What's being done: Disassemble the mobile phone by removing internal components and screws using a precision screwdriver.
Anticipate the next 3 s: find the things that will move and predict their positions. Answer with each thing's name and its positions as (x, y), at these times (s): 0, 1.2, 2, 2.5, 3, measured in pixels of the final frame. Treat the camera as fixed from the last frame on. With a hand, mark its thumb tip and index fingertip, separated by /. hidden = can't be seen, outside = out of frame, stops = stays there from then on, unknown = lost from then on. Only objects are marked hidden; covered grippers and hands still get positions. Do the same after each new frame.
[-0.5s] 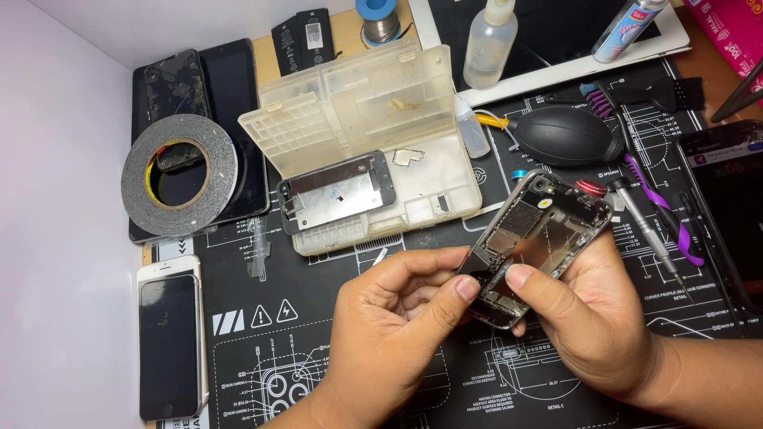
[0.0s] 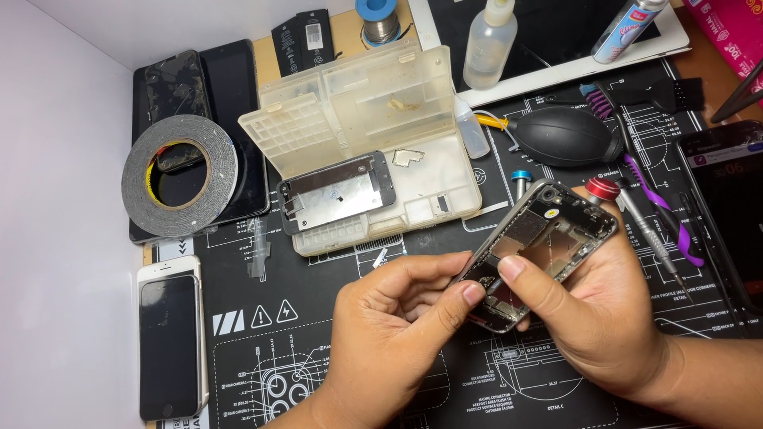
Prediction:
opened phone with exposed internals: (536, 256) (554, 267) (514, 272) (496, 280) (484, 292)
red-capped precision screwdriver: (600, 194) (619, 196) (578, 214) (552, 223) (531, 249)
left hand: (476, 294)/(469, 261) (492, 313)/(487, 280) (450, 289)/(456, 280) (443, 298)/(449, 289) (436, 306)/(428, 306)
right hand: (502, 259)/(519, 244) (508, 274)/(546, 243) (494, 274)/(533, 250) (482, 281)/(520, 255) (474, 296)/(514, 281)

